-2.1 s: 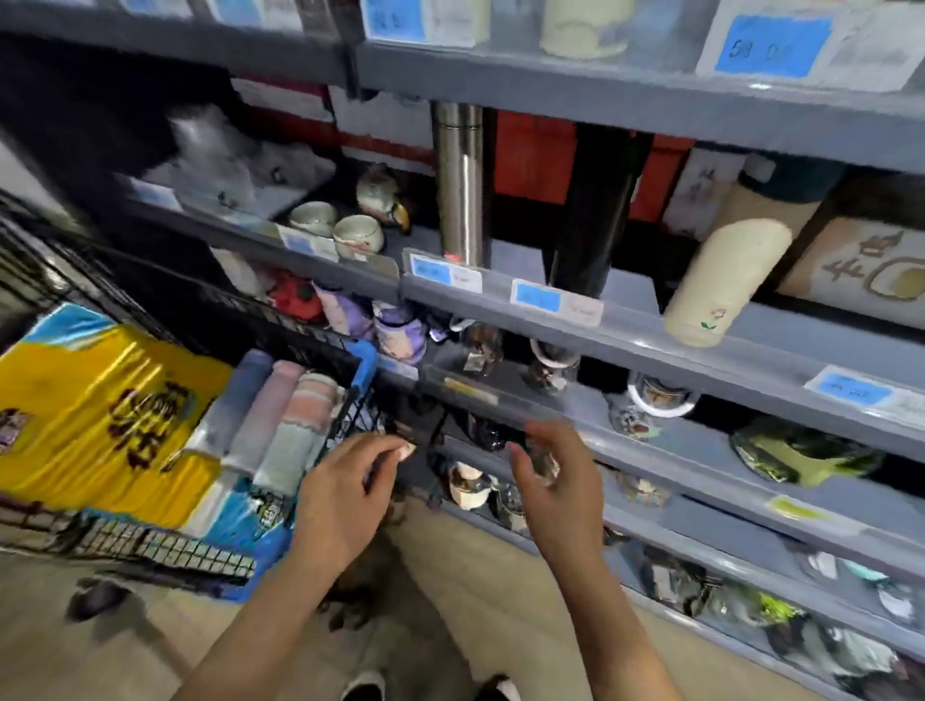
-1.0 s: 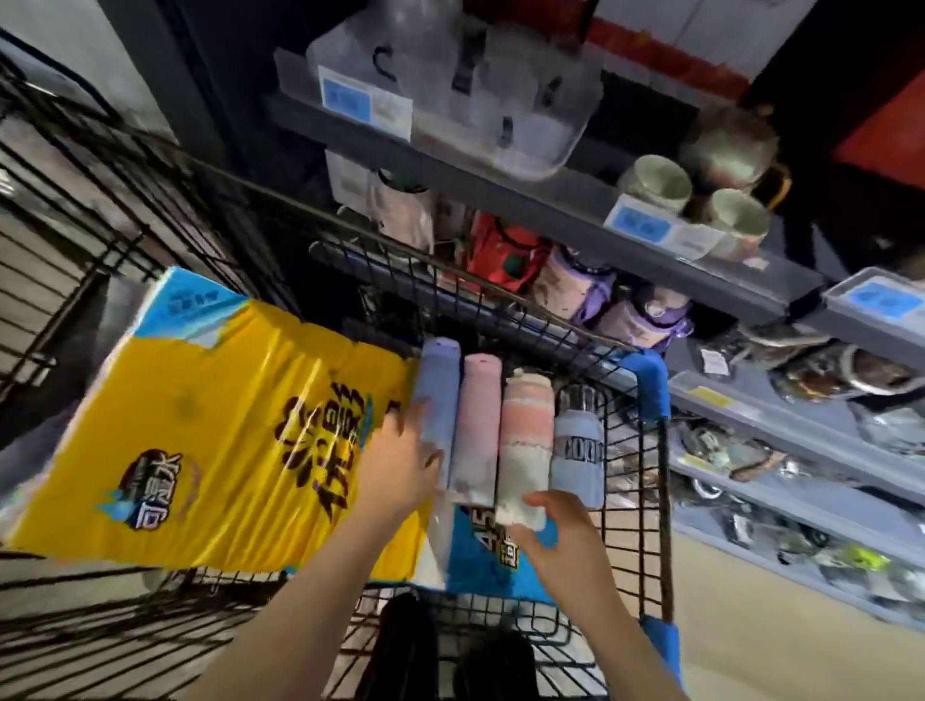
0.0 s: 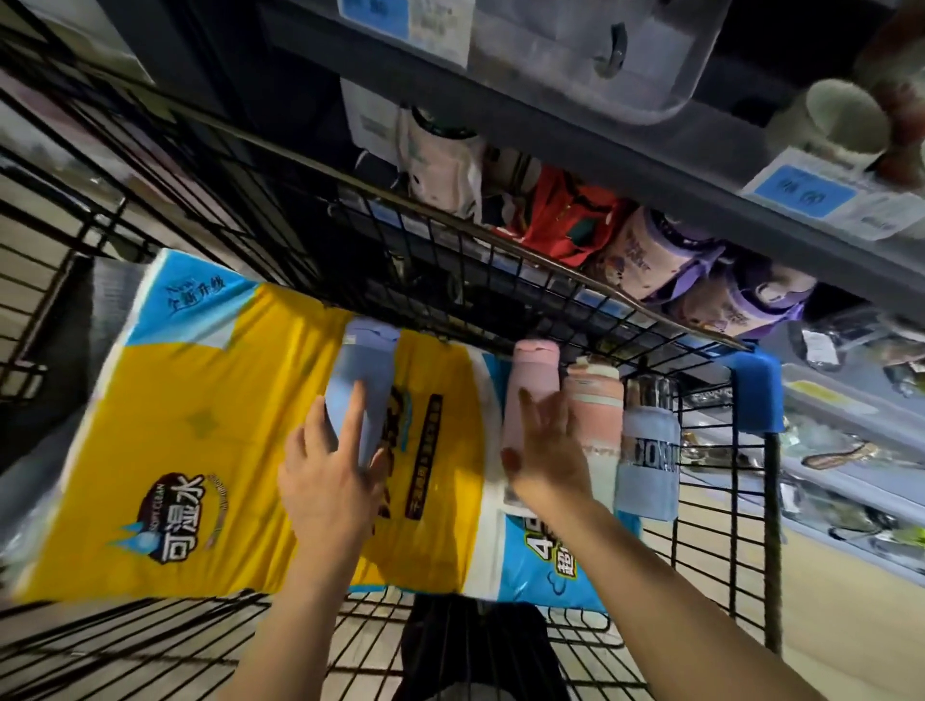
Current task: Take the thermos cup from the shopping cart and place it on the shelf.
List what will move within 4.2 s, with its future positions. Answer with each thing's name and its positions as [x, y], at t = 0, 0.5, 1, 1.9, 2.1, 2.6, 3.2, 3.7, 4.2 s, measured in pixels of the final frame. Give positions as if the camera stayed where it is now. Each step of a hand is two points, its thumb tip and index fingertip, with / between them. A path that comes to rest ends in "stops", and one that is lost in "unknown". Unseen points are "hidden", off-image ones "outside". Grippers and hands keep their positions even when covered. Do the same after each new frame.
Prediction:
blue gradient thermos: [358, 393] [367, 397] [359, 396] outside hidden hidden outside outside outside
pink gradient thermos: [529, 419] [512, 414] [497, 469] outside outside outside outside outside outside
left hand: [385, 462]/[358, 393] [396, 467]/[366, 396] [389, 462]/[351, 386] outside unknown
right hand: [507, 442]/[527, 380] [485, 453]/[498, 379] [470, 503]/[501, 414] outside unknown

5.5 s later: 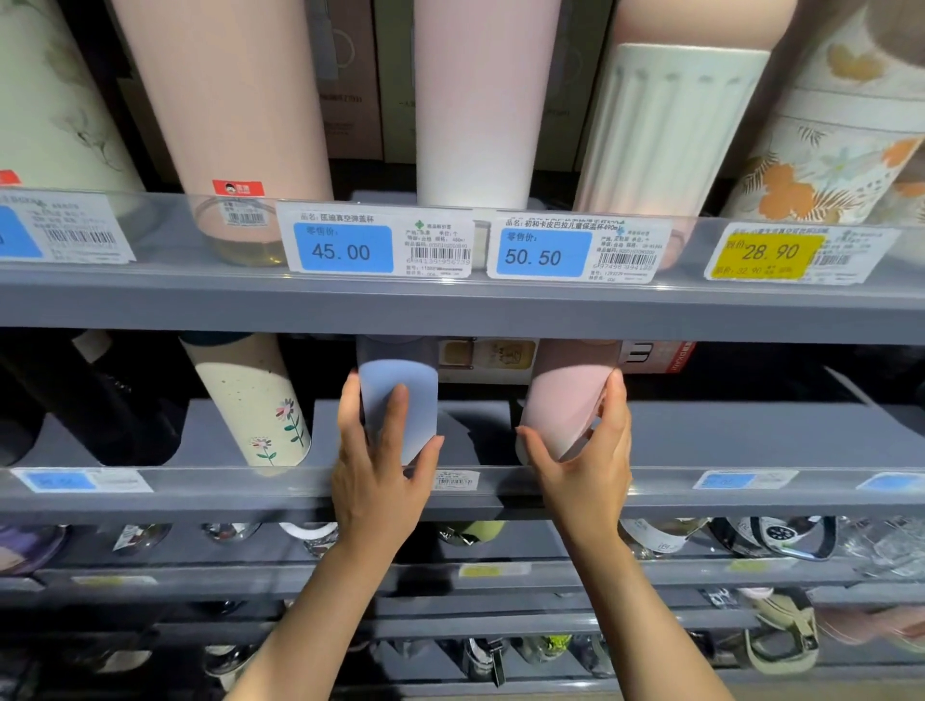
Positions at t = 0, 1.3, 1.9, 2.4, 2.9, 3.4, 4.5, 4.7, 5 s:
left hand: [440, 434]/[400, 377] outside unknown
right hand: [523, 430]/[612, 371] outside outside outside outside outside outside outside outside

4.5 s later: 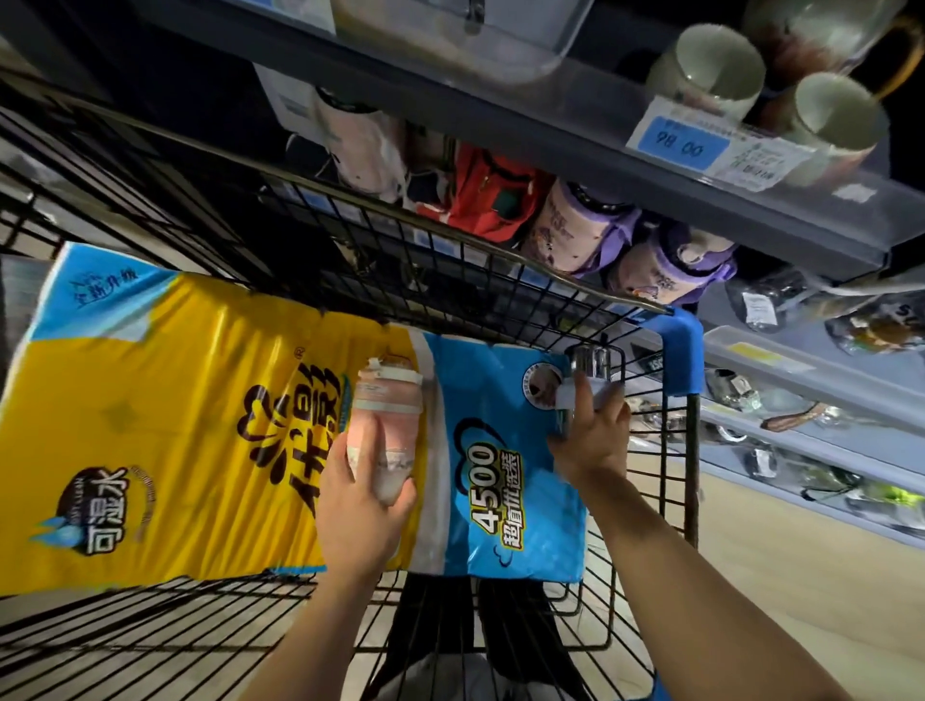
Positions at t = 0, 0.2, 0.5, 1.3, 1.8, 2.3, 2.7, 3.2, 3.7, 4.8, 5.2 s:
peach and cream patterned thermos: [384, 429] [383, 429] [385, 430] [386, 424] [406, 434] outside hidden outside outside outside outside
light blue thermos with steel cap: [585, 390] [562, 401] [559, 433] [521, 457] [560, 484] outside hidden outside outside outside outside
left hand: [414, 484]/[368, 414] [417, 483]/[369, 413] [417, 485]/[370, 415] [420, 475]/[380, 395] [436, 487]/[396, 409] outside unknown
right hand: [551, 431]/[585, 365] [550, 443]/[568, 371] [542, 487]/[565, 408] [513, 527]/[519, 442] [527, 549]/[578, 469] outside unknown

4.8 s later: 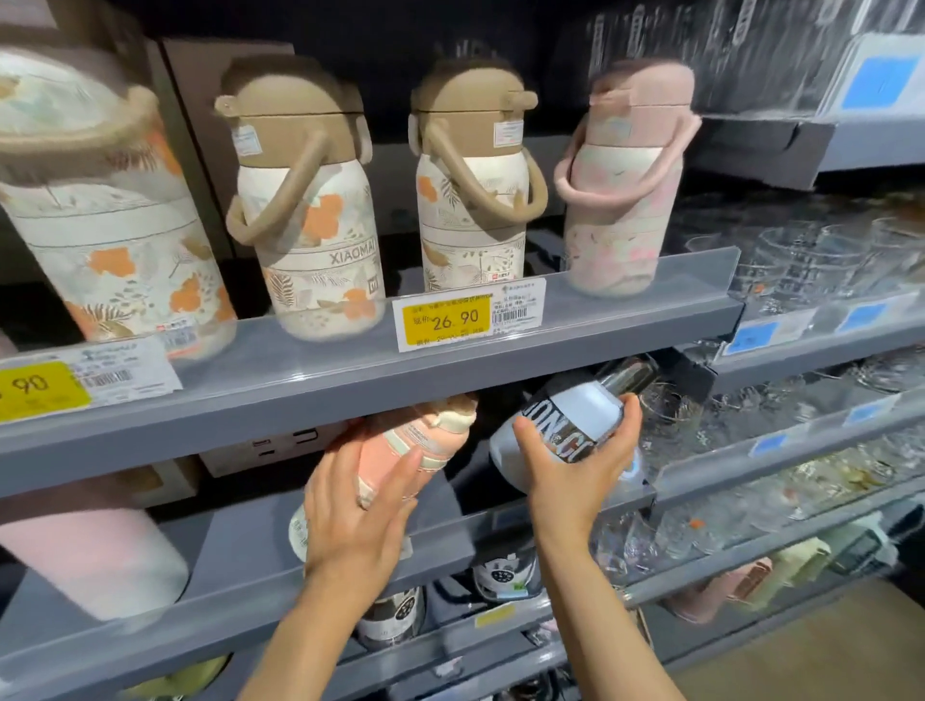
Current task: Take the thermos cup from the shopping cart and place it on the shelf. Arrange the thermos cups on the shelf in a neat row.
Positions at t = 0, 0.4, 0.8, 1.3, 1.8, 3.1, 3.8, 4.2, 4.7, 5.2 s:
peach and cream patterned thermos: [393, 465] [363, 461] [345, 458] [313, 477] [312, 477] [337, 472] stops
light blue thermos with steel cap: [568, 423] [508, 426] [502, 432] [510, 437] [511, 439] [533, 435] [532, 434] [533, 429] [528, 447] hidden
left hand: [404, 488]/[417, 441] [392, 470]/[372, 426] [388, 467]/[336, 429] [364, 478]/[271, 445] [362, 490]/[267, 450] [375, 497]/[297, 450] [378, 503]/[297, 452] [382, 503]/[291, 448] [230, 617]/[208, 553] unknown
right hand: [522, 421]/[628, 395] [473, 456]/[537, 395] [467, 457]/[525, 403] [479, 463]/[546, 405] [488, 468]/[552, 410] [508, 474]/[579, 388] [501, 471]/[561, 397] [503, 467]/[557, 398] [421, 538]/[448, 488] outside

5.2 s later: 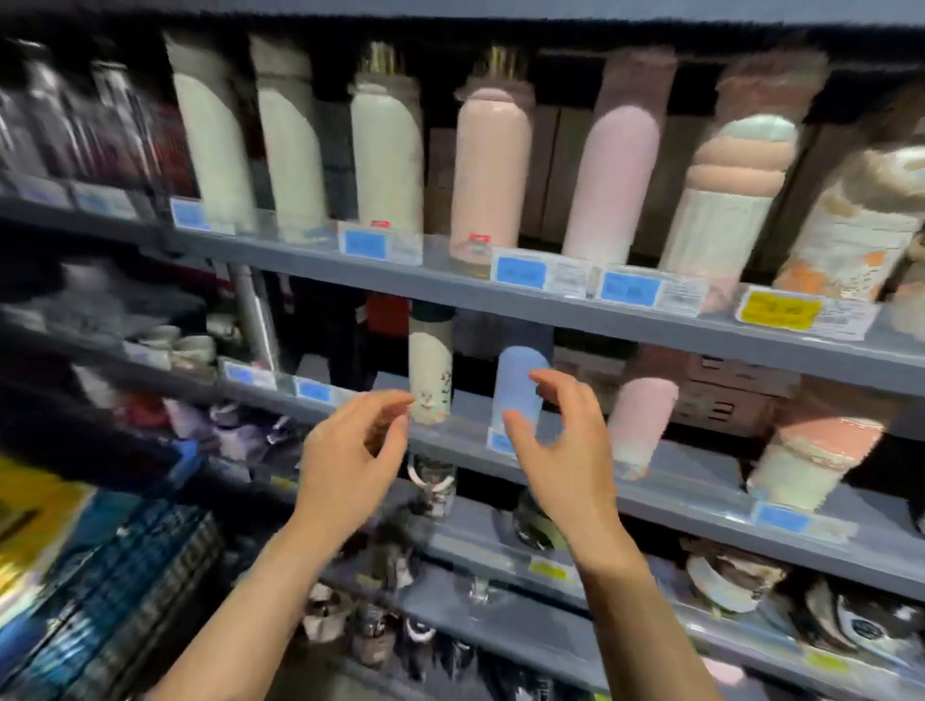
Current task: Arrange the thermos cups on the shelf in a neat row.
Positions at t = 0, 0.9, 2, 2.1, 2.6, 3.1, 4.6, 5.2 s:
left hand: [403, 416]/[414, 398] [102, 30]/[124, 30] outside outside outside outside outside outside
right hand: [509, 411]/[524, 376] [190, 24]/[192, 1] outside outside outside outside outside outside

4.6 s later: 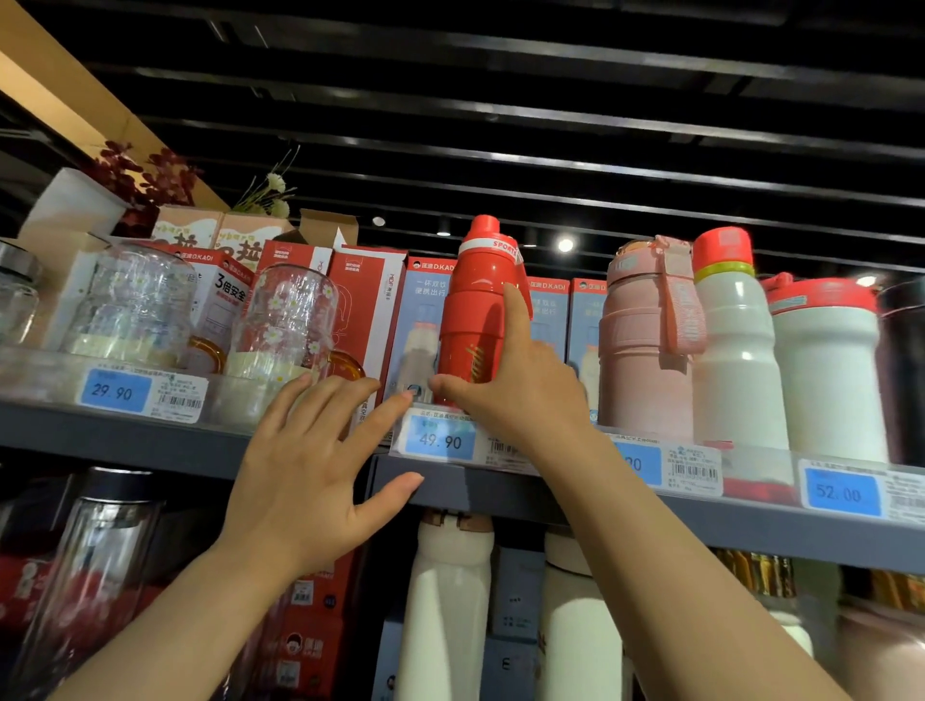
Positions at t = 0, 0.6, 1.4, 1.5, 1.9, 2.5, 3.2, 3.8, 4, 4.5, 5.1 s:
pink ribbed thermos with strap: [647, 347] [641, 347] [588, 345] [589, 344] [591, 343] [598, 342] [604, 343] [603, 343] [599, 341] [583, 335] [585, 337]
right hand: [433, 372]/[508, 278] [591, 383]/[665, 289] [564, 377]/[625, 276] [565, 377]/[624, 281] [535, 383]/[631, 275] [547, 388]/[628, 297] [559, 401]/[639, 295] [559, 398]/[650, 300] [565, 392]/[643, 291] [553, 390]/[633, 289] [556, 383]/[632, 290]

